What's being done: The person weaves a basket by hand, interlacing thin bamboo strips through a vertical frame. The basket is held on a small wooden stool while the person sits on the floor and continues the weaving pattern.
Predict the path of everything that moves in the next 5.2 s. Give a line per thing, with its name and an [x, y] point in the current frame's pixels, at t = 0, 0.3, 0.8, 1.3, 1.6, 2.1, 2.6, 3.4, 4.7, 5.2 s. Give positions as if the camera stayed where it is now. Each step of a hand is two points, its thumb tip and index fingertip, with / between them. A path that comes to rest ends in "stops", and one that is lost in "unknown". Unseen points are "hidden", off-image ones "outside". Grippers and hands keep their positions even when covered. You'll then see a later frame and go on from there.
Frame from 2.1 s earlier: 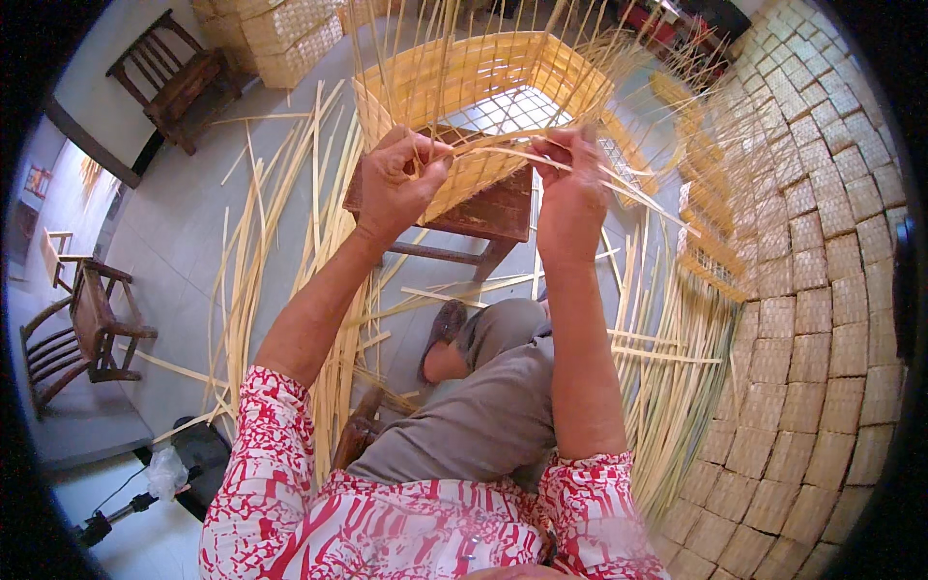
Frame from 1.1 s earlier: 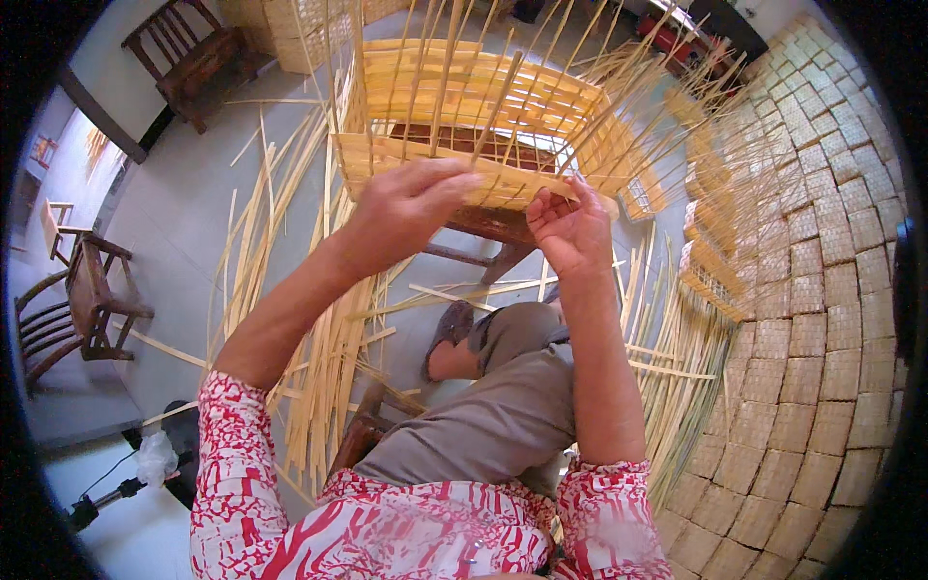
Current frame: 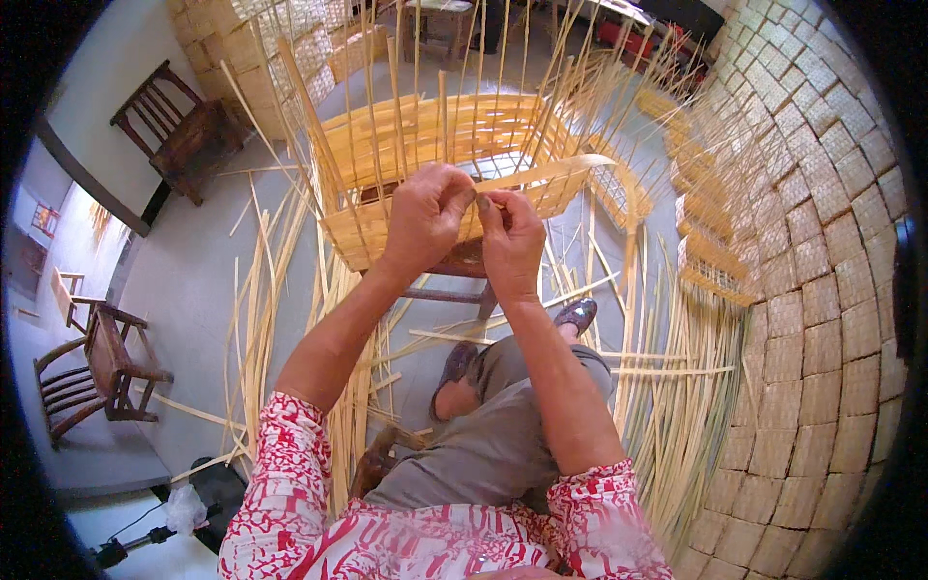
woven bamboo basket frame: [442, 167] [451, 171] [448, 183] [436, 177] [441, 177] [431, 173] [435, 176] [431, 177] [423, 170] [425, 168]
thin bamboo weaving strip: [558, 168] [546, 192] [529, 208] [537, 230] [552, 239] [556, 300] [578, 278] [528, 213] [585, 307] [578, 243]
left hand: [467, 192]/[463, 186] [467, 193]/[469, 188] [430, 210]/[442, 182] [473, 218]/[480, 202] [480, 213]/[477, 205] [483, 218]/[481, 206] [492, 199]/[486, 192] [439, 197]/[452, 162] [509, 219]/[506, 208] [515, 194]/[509, 189]
right hand: [482, 203]/[485, 202] [479, 206]/[482, 206] [542, 211]/[531, 209] [571, 235]/[574, 222] [589, 233]/[580, 225] [485, 211]/[499, 162] [564, 208]/[547, 201] [559, 219]/[549, 221] [526, 193]/[525, 169] [573, 212]/[559, 204]

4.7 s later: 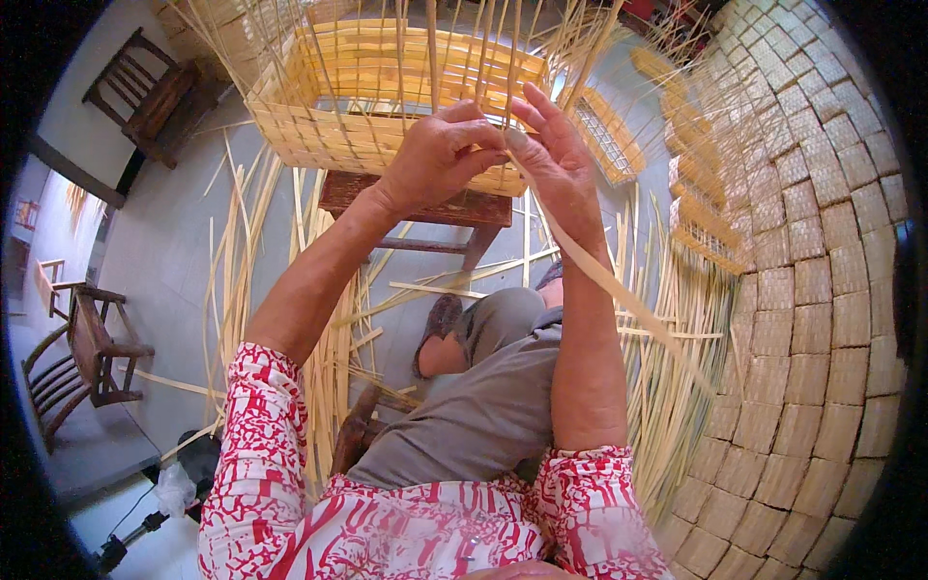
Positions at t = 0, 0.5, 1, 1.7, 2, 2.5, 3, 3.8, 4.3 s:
woven bamboo basket frame: [403, 101] [405, 101] [402, 102] [417, 136] [416, 140] [427, 146] [420, 150] [419, 182] [424, 211]
thin bamboo weaving strip: [587, 261] [579, 189] [554, 116] [496, 147] [474, 171] [452, 181] [446, 188] [417, 232] [408, 237]
left hand: [502, 157]/[499, 146] [508, 130]/[502, 126] [491, 132]/[489, 128] [427, 159]/[423, 136] [445, 185]/[449, 151] [447, 172]/[443, 162] [436, 185]/[442, 171] [399, 236]/[407, 221] [382, 236]/[392, 207]
right hand: [523, 127]/[522, 103] [574, 155]/[558, 146] [545, 153]/[566, 132] [498, 176]/[493, 167] [477, 184]/[473, 173] [461, 186]/[454, 176] [461, 190]/[452, 180] [422, 228]/[439, 223] [412, 235]/[436, 227]

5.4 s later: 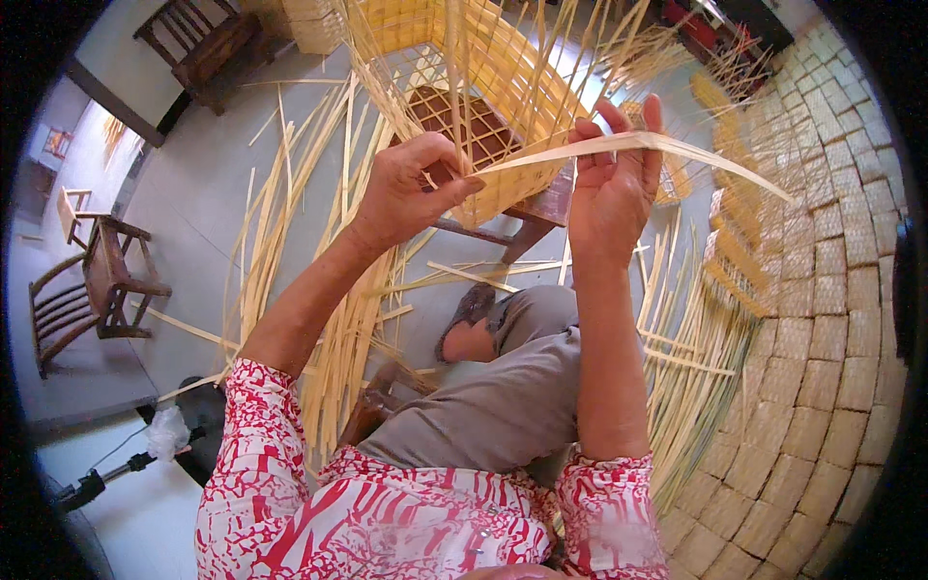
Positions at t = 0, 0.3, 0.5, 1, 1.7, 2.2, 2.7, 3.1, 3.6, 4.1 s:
woven bamboo basket frame: [471, 101] [457, 88] [446, 89] [440, 83] [474, 84] [483, 87] [496, 93] [498, 112] [470, 124] [471, 127]
thin bamboo weaving strip: [616, 142] [579, 163] [587, 242] [588, 264] [606, 203] [578, 170] [580, 164] [553, 160] [530, 178] [554, 168]
left hand: [472, 182]/[461, 176] [482, 181]/[466, 171] [480, 182]/[465, 167] [481, 176]/[467, 166] [475, 166]/[461, 166] [476, 161]/[461, 160] [468, 166]/[452, 166] [461, 188]/[450, 176] [401, 168]/[391, 169] [404, 165]/[396, 167]
right hand: [643, 131]/[641, 102] [645, 108]/[580, 73] [523, 115]/[498, 95] [562, 99]/[544, 96] [653, 127]/[634, 120] [632, 191]/[629, 187] [672, 197]/[652, 184] [661, 202]/[638, 136] [536, 224]/[524, 225] [567, 194]/[571, 171]

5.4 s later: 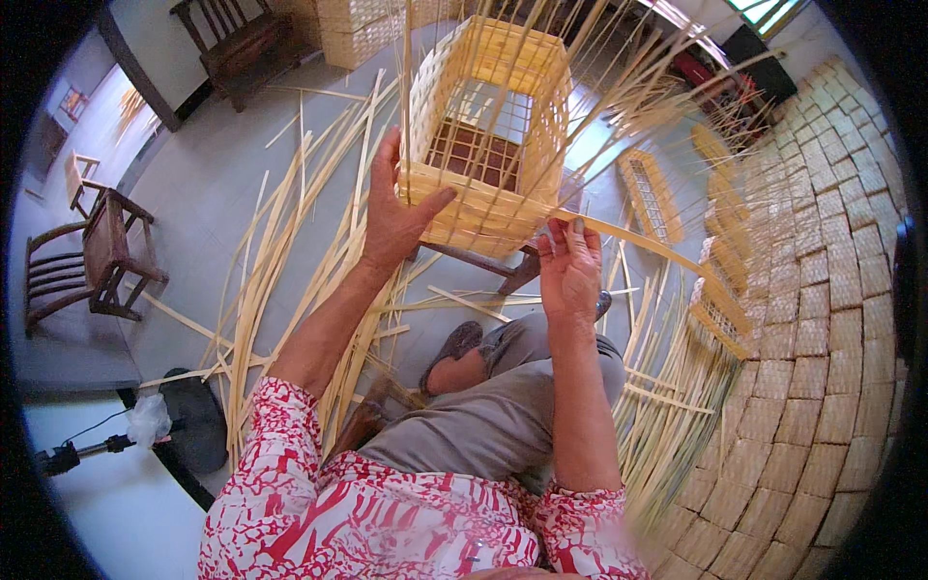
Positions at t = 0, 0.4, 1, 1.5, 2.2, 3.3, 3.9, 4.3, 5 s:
woven bamboo basket frame: [486, 138] [526, 148] [527, 151] [525, 144] [521, 161] [501, 166] [504, 175] [500, 183] [507, 139]
thin bamboo weaving strip: [616, 232] [633, 249] [625, 245] [618, 240] [634, 247] [634, 256] [625, 205] [514, 235] [586, 154]
left hand: [448, 190]/[398, 132] [467, 144]/[445, 107] [455, 133]/[451, 97] [465, 206]/[450, 174] [548, 206]/[548, 199] [510, 209]/[508, 207] [506, 234]/[501, 229] [506, 234]/[514, 200] [473, 191]/[454, 184]
right hand: [579, 224]/[575, 216] [602, 239]/[598, 230] [604, 241]/[599, 230] [598, 232]/[595, 225] [574, 222]/[571, 213] [537, 216]/[550, 220] [522, 220]/[537, 215] [523, 217]/[543, 217] [534, 174]/[547, 169]

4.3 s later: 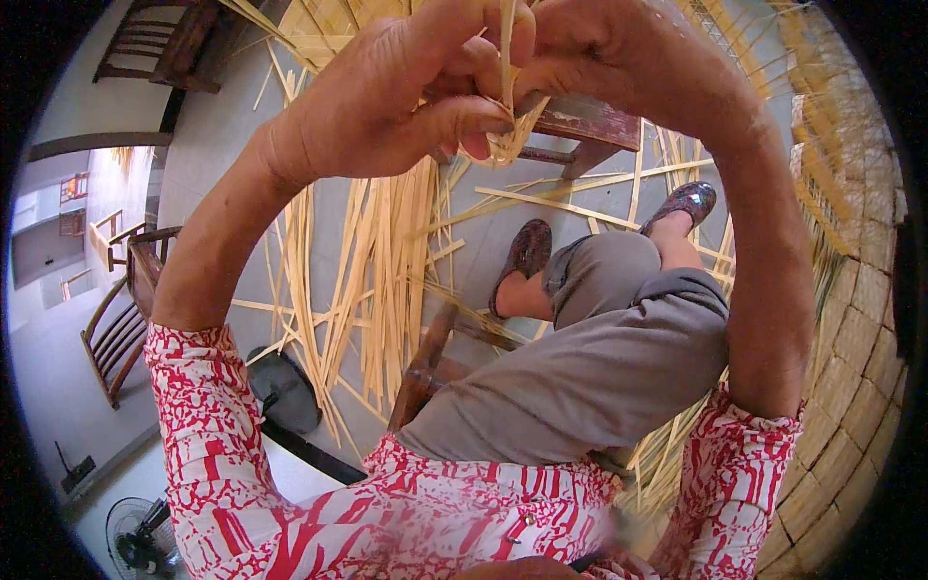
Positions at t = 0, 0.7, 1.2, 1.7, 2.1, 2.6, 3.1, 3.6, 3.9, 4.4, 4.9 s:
woven bamboo basket frame: [464, 36] outside outside outside outside outside outside outside outside outside outside
thin bamboo weaving strip: [522, 113] outside [572, 72] [657, 66] [635, 32] [594, 25] outside outside outside outside outside
left hand: [499, 116]/[503, 57] [445, 65]/[412, 67] [466, 77]/[429, 72] [466, 73]/[443, 62] [460, 70]/[438, 59] [456, 61]/[436, 61] [435, 68]/[422, 65] [354, 45]/[350, 47] [353, 56]/[349, 58] [332, 89]/[265, 53] [322, 110]/[277, 85]
right hand: [529, 79]/[568, 73] [521, 6]/outside [612, 1]/[590, 11] outside/[488, 31] outside outside [695, 19]/outside outside outside outside outside/[542, 0]

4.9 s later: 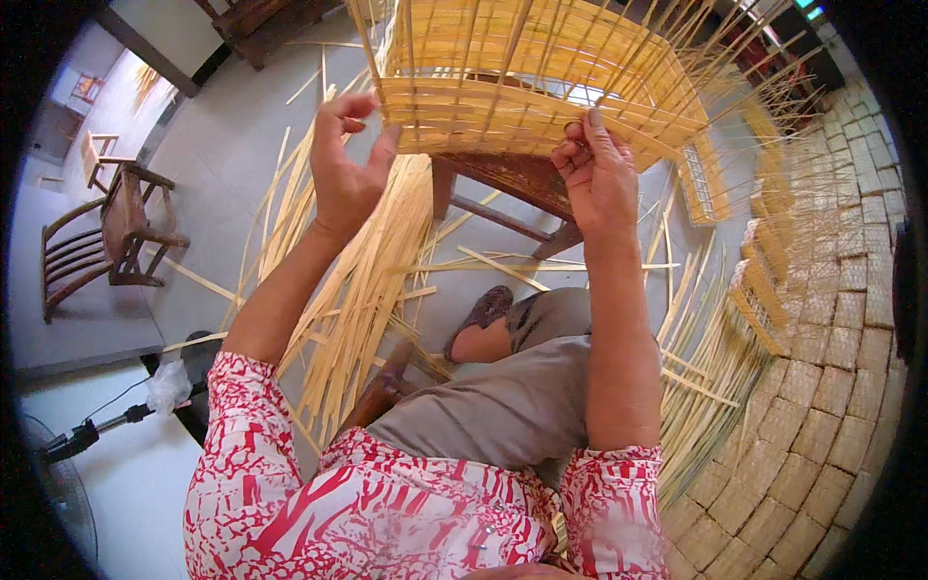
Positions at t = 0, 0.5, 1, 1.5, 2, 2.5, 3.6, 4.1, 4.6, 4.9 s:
woven bamboo basket frame: [539, 84] [551, 75] [556, 65] [557, 69] [546, 66] [541, 91] [546, 76] stops
thin bamboo weaving strip: [594, 119] [599, 140] [586, 177] [597, 116] [607, 124] [606, 135] [607, 148] [661, 168] [641, 112] [641, 118]
left hand: [405, 136]/[384, 98] [536, 112]/[537, 99] [548, 119]/[545, 109] [556, 88]/[555, 80] [533, 97]/[546, 55] [515, 121]/[527, 84] [567, 108]/[567, 97] [587, 96]/[580, 90] [586, 97]/[586, 93] [588, 100]/[589, 94]
right hand: [599, 115]/[589, 121] [619, 137]/[613, 125] [555, 102]/[552, 84] [628, 120]/[600, 116] [623, 137]/[616, 131] [621, 140]/[616, 144] [607, 106]/[604, 72] [640, 131]/[635, 123] [667, 104]/[667, 114] [690, 120]/[675, 123]

